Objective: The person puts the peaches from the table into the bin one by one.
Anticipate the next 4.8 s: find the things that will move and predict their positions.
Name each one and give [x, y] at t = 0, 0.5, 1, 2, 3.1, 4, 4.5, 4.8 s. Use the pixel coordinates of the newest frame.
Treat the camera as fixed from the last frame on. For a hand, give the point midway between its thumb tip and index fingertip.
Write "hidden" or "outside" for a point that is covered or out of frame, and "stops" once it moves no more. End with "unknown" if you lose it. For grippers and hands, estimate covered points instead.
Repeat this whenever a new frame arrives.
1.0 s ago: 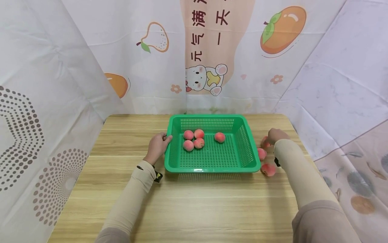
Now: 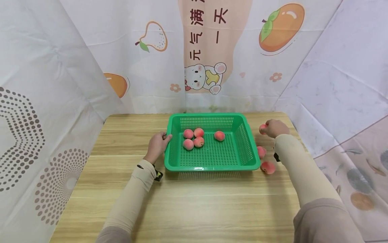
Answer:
pink-red peach: [264, 129] [263, 124] [261, 122] [254, 113] [245, 109] [232, 122] [230, 129] [229, 133]
right hand: [269, 127] [267, 122] [265, 119] [257, 111] [248, 108] [234, 122] [234, 131] [234, 134]

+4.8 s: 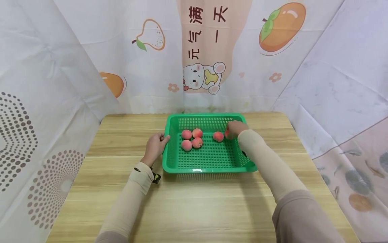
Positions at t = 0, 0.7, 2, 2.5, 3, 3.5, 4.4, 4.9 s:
right hand: [233, 135] [231, 135] [234, 124] [240, 121] [249, 122] [258, 128] [262, 146] [263, 153]

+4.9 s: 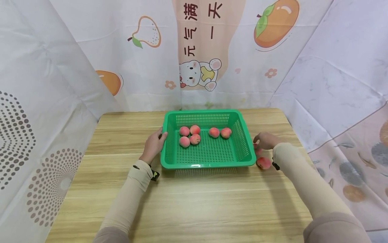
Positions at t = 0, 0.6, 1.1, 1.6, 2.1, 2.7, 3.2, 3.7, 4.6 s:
pink-red peach: [257, 148] [256, 148] [256, 148] [256, 147] [256, 146] [255, 146] [255, 141] [255, 135] [256, 124]
right hand: [259, 148] [258, 148] [258, 150] [258, 149] [258, 150] [257, 149] [258, 143] [259, 134] [260, 123]

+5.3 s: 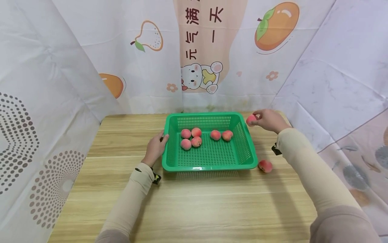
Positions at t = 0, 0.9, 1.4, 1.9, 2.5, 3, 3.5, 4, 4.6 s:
pink-red peach: [252, 121] [244, 120] [239, 121] [233, 124] [229, 127] [224, 130] [219, 136] [219, 144] [218, 146]
right hand: [255, 120] [247, 120] [242, 121] [236, 125] [232, 126] [228, 129] [223, 137] [223, 147] [222, 148]

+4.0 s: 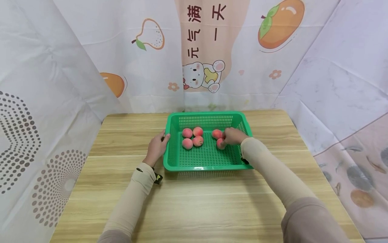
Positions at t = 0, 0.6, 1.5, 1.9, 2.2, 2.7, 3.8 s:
right hand: [225, 147] [224, 147] [229, 134] [235, 130] [242, 127] [255, 129] [270, 155]

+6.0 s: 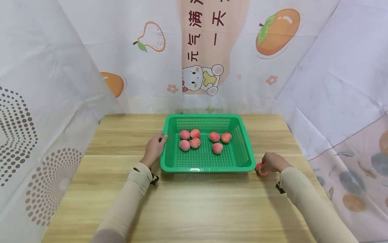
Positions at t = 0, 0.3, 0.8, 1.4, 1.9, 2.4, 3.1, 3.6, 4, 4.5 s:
pink-red peach: [262, 169] [262, 169] [262, 169] [262, 169] [262, 169] [262, 168] [264, 157] [266, 152] [262, 143] [258, 137]
right hand: [270, 172] [270, 172] [269, 172] [269, 172] [268, 173] [266, 170] [269, 158] [272, 151] [267, 143] [262, 137]

